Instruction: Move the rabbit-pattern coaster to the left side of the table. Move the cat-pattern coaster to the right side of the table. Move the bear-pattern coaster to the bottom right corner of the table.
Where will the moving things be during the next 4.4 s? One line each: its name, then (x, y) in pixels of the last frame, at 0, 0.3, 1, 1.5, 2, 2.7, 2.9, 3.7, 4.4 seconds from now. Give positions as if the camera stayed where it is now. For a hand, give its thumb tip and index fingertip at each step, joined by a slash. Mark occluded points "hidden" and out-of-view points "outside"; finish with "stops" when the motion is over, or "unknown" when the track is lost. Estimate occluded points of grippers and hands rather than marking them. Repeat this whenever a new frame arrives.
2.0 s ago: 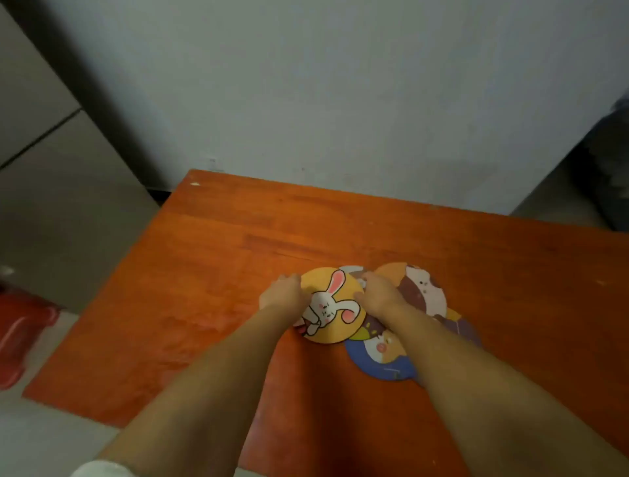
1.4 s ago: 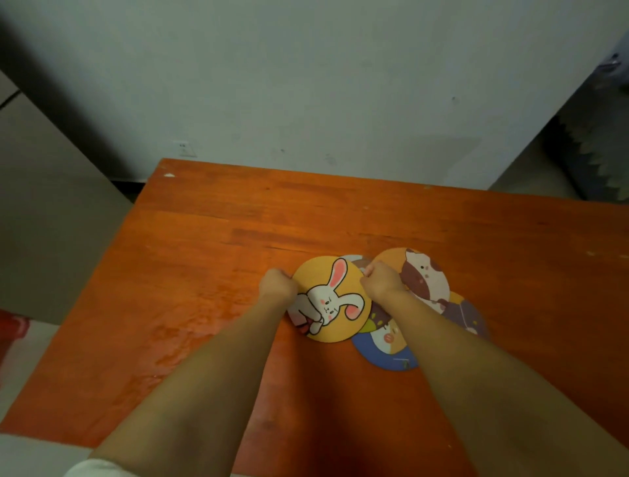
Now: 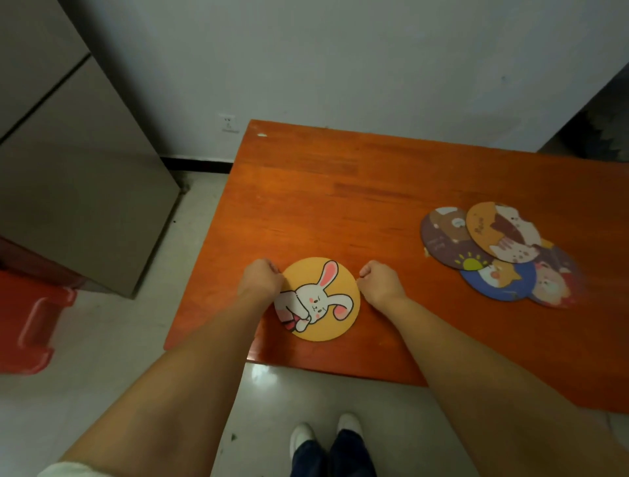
orange cat coaster: (503, 232) (503, 232) (503, 232) (502, 235) (595, 266) outside (628, 348) outside outside
brown bear coaster: (456, 238) (456, 238) (456, 238) (456, 238) (456, 238) (456, 238) (456, 238) (457, 241) (475, 218)
left hand: (277, 278)/(278, 279) (320, 238)/(309, 232) (482, 223)/(468, 227) (464, 223)/(474, 227) (554, 249)/(563, 246) (595, 333)/(611, 340) (594, 328)/(569, 317) (446, 240)/(425, 243) (445, 209)/(453, 206)
right hand: (360, 279)/(361, 278) (408, 250)/(413, 238) (558, 234)/(556, 226) (531, 228)/(537, 233) (627, 256)/(625, 255) outside outside (515, 231)/(514, 226) (507, 206)/(517, 209)

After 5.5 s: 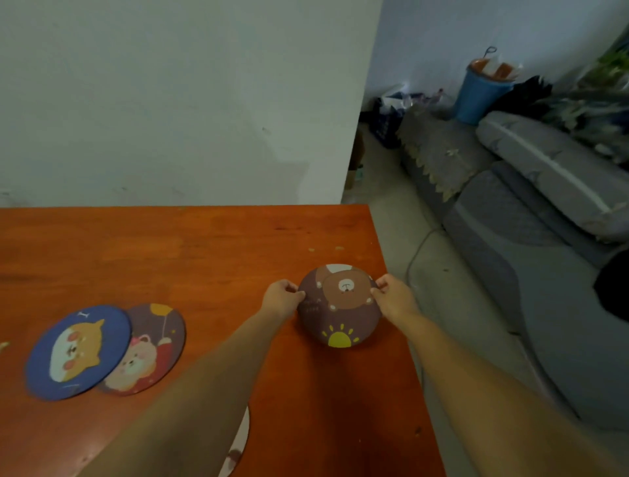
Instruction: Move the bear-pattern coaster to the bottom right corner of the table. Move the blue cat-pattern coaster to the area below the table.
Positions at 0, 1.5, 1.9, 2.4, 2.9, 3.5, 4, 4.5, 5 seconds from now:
brown bear coaster: (339, 306) (351, 296) stops
left hand: (302, 293)/(297, 297) (333, 319)/(312, 323) (308, 264)/(290, 273) (299, 186)/(300, 191) (267, 154)/(263, 163) (199, 173)/(202, 183) (183, 250)/(192, 247) (127, 321)/(142, 324) (127, 353)/(144, 375)
right hand: (373, 288)/(374, 292) (352, 267)/(342, 249) (355, 220)/(353, 221) (337, 155)/(335, 161) (292, 119)/(290, 124) (201, 134)/(201, 140) (138, 205)/(133, 213) (57, 295)/(56, 304) (33, 358)/(41, 351)

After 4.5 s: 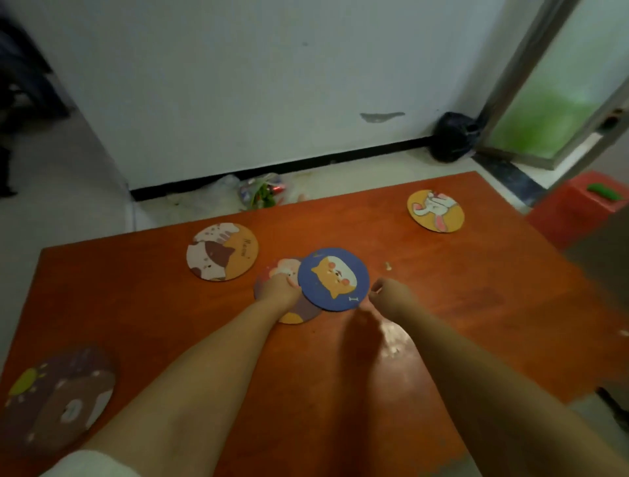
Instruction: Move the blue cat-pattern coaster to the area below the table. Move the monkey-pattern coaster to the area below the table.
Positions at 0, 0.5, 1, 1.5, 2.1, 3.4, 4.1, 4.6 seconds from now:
blue cat coaster: (333, 279) (333, 280) (314, 299) (242, 428) (240, 456) (262, 452) stops
purple monkey coaster: (289, 292) (289, 292) (289, 292) (289, 292) (289, 292) (307, 282) (479, 294) (534, 328)
left hand: (297, 285)/(293, 295) (297, 279)/(282, 276) (275, 300)/(271, 296) (191, 428)/(193, 422) (193, 444)/(183, 432) (272, 287)/(266, 288) (441, 292)/(449, 294) (494, 330)/(511, 336)
right hand: (374, 294)/(377, 295) (362, 265)/(362, 271) (340, 278)/(349, 279) (281, 385)/(288, 386) (277, 416)/(293, 391) (334, 267)/(346, 269) (501, 281)/(516, 284) (546, 309)/(559, 311)

